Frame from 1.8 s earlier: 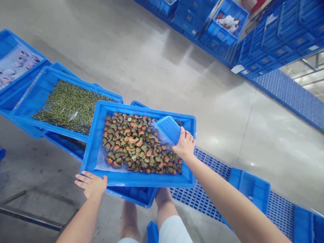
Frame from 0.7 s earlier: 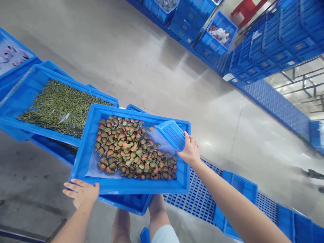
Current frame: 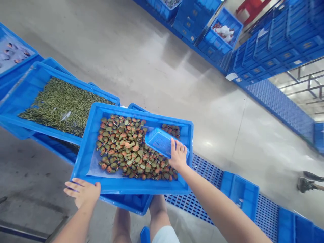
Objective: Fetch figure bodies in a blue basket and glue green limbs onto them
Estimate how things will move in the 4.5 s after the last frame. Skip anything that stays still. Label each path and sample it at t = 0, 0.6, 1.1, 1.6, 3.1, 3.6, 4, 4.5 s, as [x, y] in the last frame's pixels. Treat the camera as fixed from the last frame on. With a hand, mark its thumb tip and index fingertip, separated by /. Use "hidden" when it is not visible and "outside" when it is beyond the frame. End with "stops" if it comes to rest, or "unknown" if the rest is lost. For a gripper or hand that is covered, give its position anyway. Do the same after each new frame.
small blue perforated basket: [164, 143] [172, 145] [168, 136] [156, 137] [173, 131] stops
right hand: [172, 157]/[172, 137] [180, 160]/[186, 141] [173, 148]/[179, 132] [164, 149]/[165, 132] [150, 157]/[145, 159] [175, 150]/[171, 150] [168, 164]/[170, 162] [155, 165]/[154, 166]

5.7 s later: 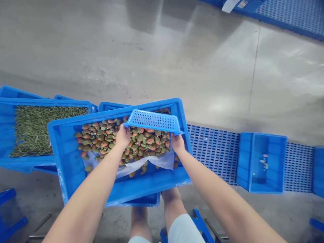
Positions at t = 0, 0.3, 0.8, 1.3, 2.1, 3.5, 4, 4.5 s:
small blue perforated basket: [153, 122] [153, 130] [146, 161] [149, 173] [147, 174] [148, 167] stops
handful of green and orange figure bodies: hidden hidden hidden hidden hidden [118, 176] [112, 186] [153, 163]
left hand: [131, 127]/[129, 124] [129, 136]/[127, 133] [124, 169]/[121, 167] [127, 181]/[123, 178] [126, 169]/[124, 167] unknown
right hand: [171, 132]/[171, 130] [170, 142]/[170, 141] [165, 168]/[166, 167] [169, 182]/[172, 180] [167, 170]/[169, 168] [111, 166]/[114, 160] [110, 186]/[109, 177] [164, 160]/[165, 150]

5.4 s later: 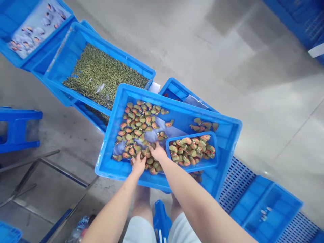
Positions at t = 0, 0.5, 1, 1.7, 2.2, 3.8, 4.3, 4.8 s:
small blue perforated basket: [192, 153] [192, 153] [192, 153] [192, 153] [192, 153] [192, 153] [186, 151] [191, 159]
handful of green and orange figure bodies: [148, 157] [146, 159] [145, 156] [192, 153] hidden hidden hidden hidden
right hand: [150, 146]/[153, 144] [144, 153]/[147, 151] [143, 154]/[145, 152] [197, 155]/[197, 149] [175, 161]/[171, 152] [211, 152]/[212, 147] [203, 140]/[203, 138] [206, 152]/[206, 150]

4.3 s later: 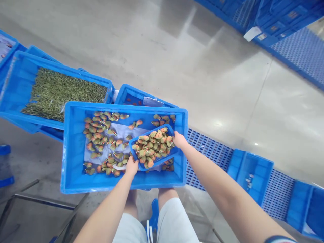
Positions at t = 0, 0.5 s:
small blue perforated basket: [154, 148] [151, 156]
right hand: [170, 134]/[171, 133] [170, 145]/[171, 144]

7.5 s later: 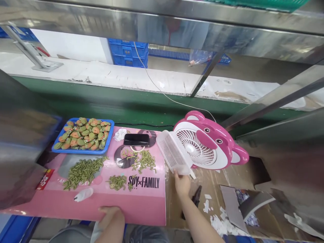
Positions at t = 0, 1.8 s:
left hand: [122, 188]/[118, 185] [64, 214]/[69, 205]
right hand: [174, 169]/[176, 173] [161, 195]/[171, 192]

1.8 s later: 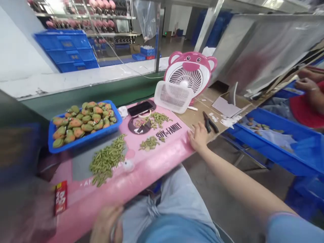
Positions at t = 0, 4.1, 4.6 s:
small white glue bottle: [128, 164] [128, 164] [129, 171]
left hand: [115, 208]/[113, 199] [111, 213]/[114, 202] [87, 126]/[86, 125]
right hand: [188, 131]/[192, 125] [140, 174]/[138, 162] [132, 176]/[124, 166]

